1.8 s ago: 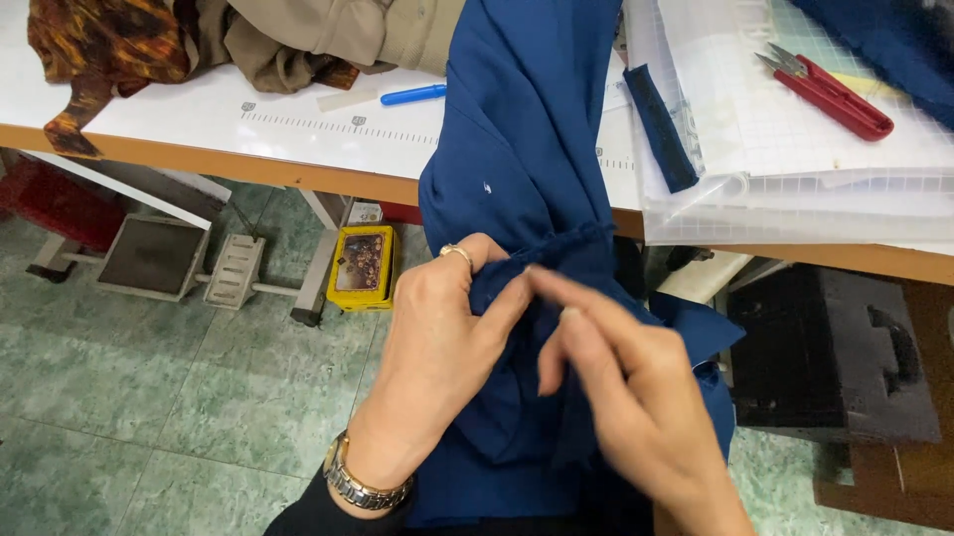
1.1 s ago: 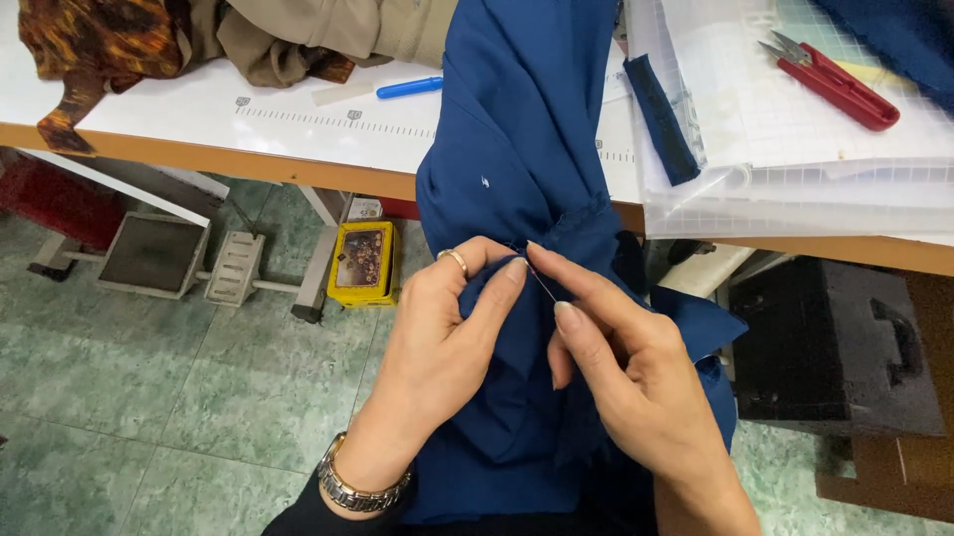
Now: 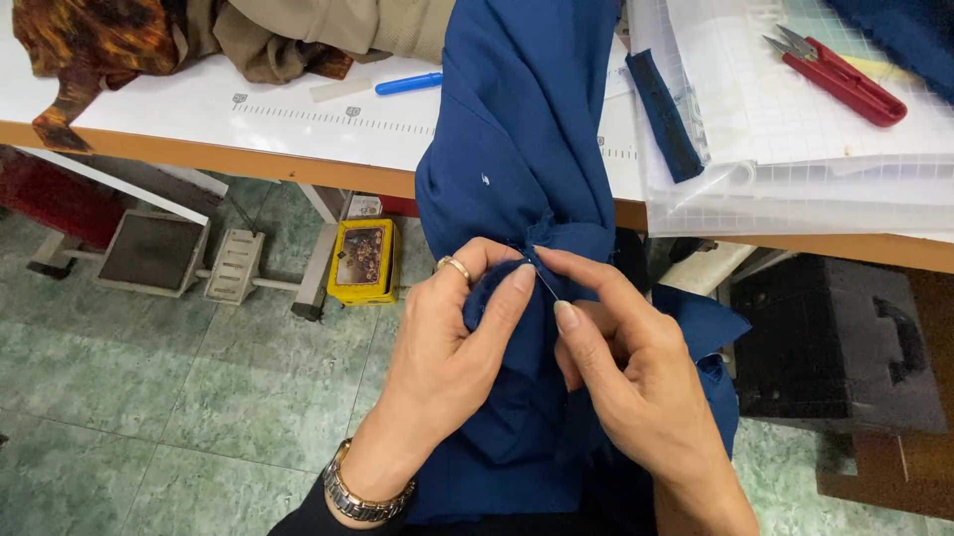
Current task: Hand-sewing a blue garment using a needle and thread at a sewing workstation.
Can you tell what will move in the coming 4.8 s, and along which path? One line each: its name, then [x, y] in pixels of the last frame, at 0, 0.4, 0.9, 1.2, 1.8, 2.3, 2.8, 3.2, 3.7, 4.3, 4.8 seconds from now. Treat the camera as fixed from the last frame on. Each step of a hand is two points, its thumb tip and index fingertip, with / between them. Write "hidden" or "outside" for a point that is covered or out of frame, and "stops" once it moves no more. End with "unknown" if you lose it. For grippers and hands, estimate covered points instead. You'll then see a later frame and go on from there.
seam ripper with pinkish-brown handle: [556, 298] [554, 292] [607, 296] [621, 295] [651, 296] [639, 296] [642, 285] [557, 300] [559, 306] [555, 294] [596, 298]
left hand: [524, 271]/[527, 279] [531, 278]/[537, 288] [551, 299]/[554, 288] [525, 318]/[512, 317] [534, 301]/[504, 325] [521, 305]/[513, 320] [548, 296]/[524, 300] [538, 282]/[530, 287] [527, 277]/[526, 278] [536, 288]/[534, 284] [536, 296]/[530, 295]
right hand: [563, 312]/[537, 255] [562, 305]/[539, 274] [565, 311]/[556, 222] [564, 305]/[566, 320] [594, 296]/[593, 294] [586, 302]/[584, 304] [607, 276]/[587, 250] [566, 314]/[535, 243] [571, 317]/[542, 240] [561, 308]/[532, 264] [562, 298]/[559, 279]

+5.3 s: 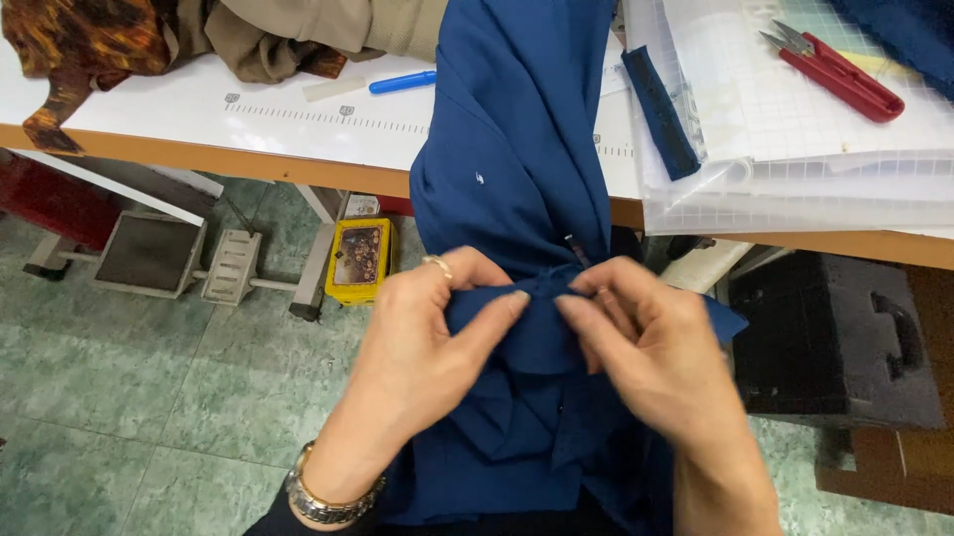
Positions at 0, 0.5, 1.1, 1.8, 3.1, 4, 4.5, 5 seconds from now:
seam ripper with pinkish-brown handle: [602, 293] [603, 277] [548, 302] [549, 311] [552, 298] [607, 291] [627, 286] [564, 298]
left hand: [520, 295]/[509, 303] [529, 283]/[504, 305] [527, 277]/[523, 284] [517, 274]/[518, 280] [525, 276]/[526, 286] [519, 274]/[521, 266] [509, 280]/[520, 275] [546, 265]/[525, 293]
right hand: [564, 304]/[569, 308] [616, 286]/[596, 237] [560, 315]/[529, 257] [553, 329]/[533, 244] [552, 314]/[533, 258] [553, 303]/[558, 284] [589, 292]/[596, 298] [577, 315]/[537, 263]

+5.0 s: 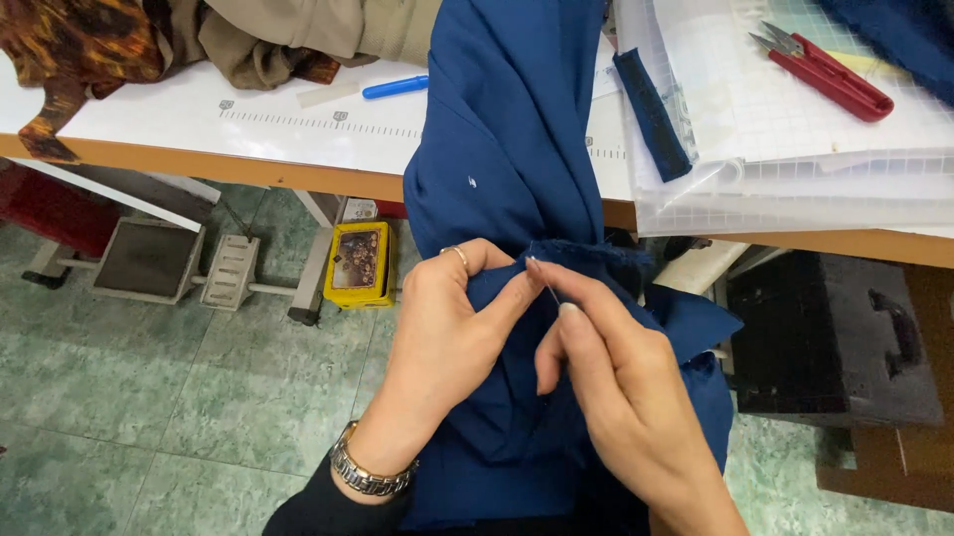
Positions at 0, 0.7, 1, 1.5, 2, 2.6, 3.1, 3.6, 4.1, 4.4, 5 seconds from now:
left hand: [539, 267]/[519, 295] [532, 280]/[533, 283] [528, 279]/[527, 282] [529, 281]/[527, 285] [535, 287]/[536, 289] [519, 274]/[531, 288] [517, 275]/[529, 289] [521, 277]/[533, 295] [520, 275]/[531, 300] stops
right hand: [569, 316]/[529, 265] [563, 327]/[543, 246] [566, 326]/[542, 248] [564, 321]/[537, 256] [565, 318]/[540, 261] [576, 327]/[545, 251] [573, 326]/[546, 256] [573, 325]/[543, 267] stops

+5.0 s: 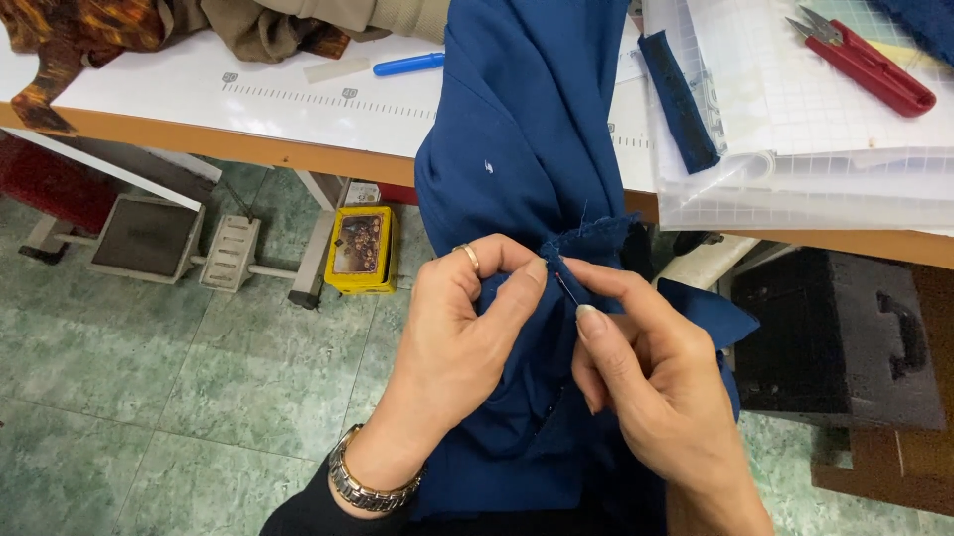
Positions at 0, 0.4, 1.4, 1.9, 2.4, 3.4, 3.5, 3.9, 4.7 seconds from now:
seam ripper with pinkish-brown handle: [575, 302] [575, 279] [654, 290] [574, 307] [569, 300] [562, 299] [562, 299] [562, 295] [590, 262]
left hand: [537, 263]/[545, 295] [556, 288]/[553, 320] [548, 283]/[540, 309] [549, 241]/[537, 279] [514, 242]/[521, 278] [521, 256]/[525, 290] [521, 257]/[525, 292] [527, 261]/[531, 299] [554, 308]/[535, 340]
right hand: [586, 318]/[560, 265] [578, 297]/[580, 330] [594, 301]/[606, 313] [591, 329]/[553, 271] [577, 321]/[556, 247] [571, 316]/[557, 253] [571, 315]/[557, 256] [573, 310]/[558, 264] [597, 277]/[566, 296]

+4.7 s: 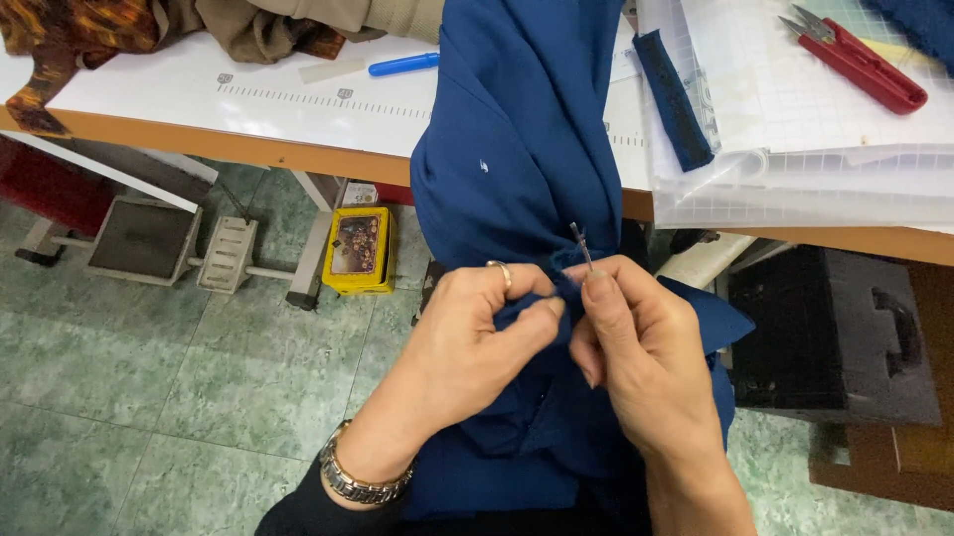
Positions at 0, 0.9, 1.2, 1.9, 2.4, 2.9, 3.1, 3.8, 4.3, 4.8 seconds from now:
seam ripper with pinkish-brown handle: [587, 261] [624, 282] [561, 302] [553, 302] [552, 304] [551, 304] [552, 305] [549, 297] stops
left hand: [551, 306]/[533, 338] [555, 287]/[530, 301] [531, 243]/[515, 278] [502, 246]/[503, 284] [499, 249]/[500, 284] [499, 249]/[500, 287] [499, 249]/[500, 288] [504, 257]/[502, 295] [507, 255]/[492, 301] [518, 256]/[485, 303]
right hand: [594, 275]/[563, 294] [574, 295]/[575, 291] [573, 322]/[540, 261] [562, 319]/[537, 252] [560, 320]/[536, 255] [561, 318]/[536, 255] [560, 321]/[535, 257] [558, 310]/[536, 260] stops

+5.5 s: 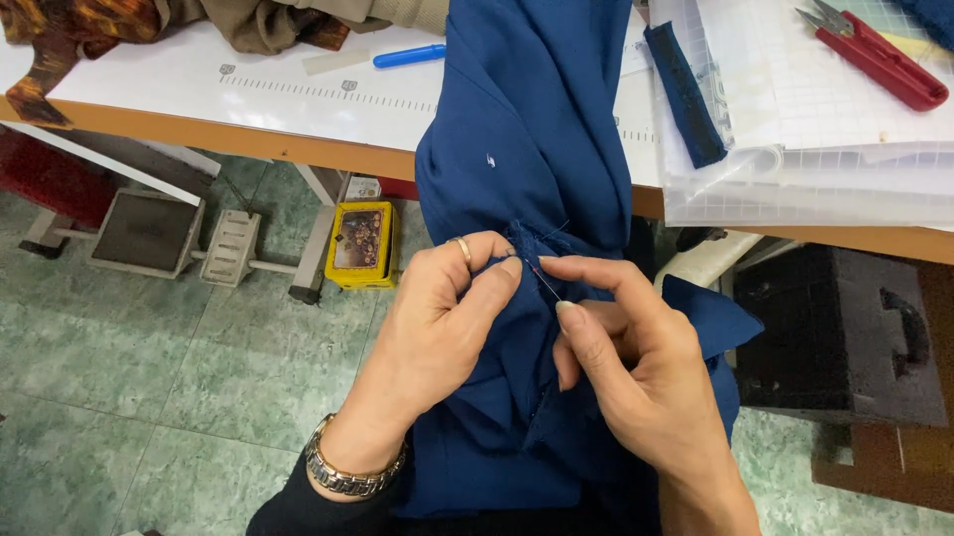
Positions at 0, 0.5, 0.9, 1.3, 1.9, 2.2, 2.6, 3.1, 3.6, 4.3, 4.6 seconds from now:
seam ripper with pinkish-brown handle: [558, 299] [559, 301] [558, 300] [551, 292] [611, 271] [604, 269] [556, 298] [554, 304] [552, 301] [566, 303] [607, 280]
left hand: [515, 259]/[495, 307] [515, 263]/[499, 306] [515, 266]/[499, 308] [523, 270]/[507, 314] [523, 282]/[503, 321] [549, 279]/[526, 306] [523, 252]/[524, 278] [506, 250]/[504, 289] [509, 254]/[514, 285] [518, 266]/[523, 290] [528, 274]/[522, 301]
right hand: [568, 310]/[545, 270] [569, 314]/[543, 275] [568, 315]/[542, 279] [561, 304]/[548, 288] [570, 287]/[577, 303] [580, 282]/[576, 281] [567, 318]/[537, 248] [562, 321]/[537, 242] [560, 318]/[534, 250] [546, 319]/[536, 253] [569, 290]/[576, 302]

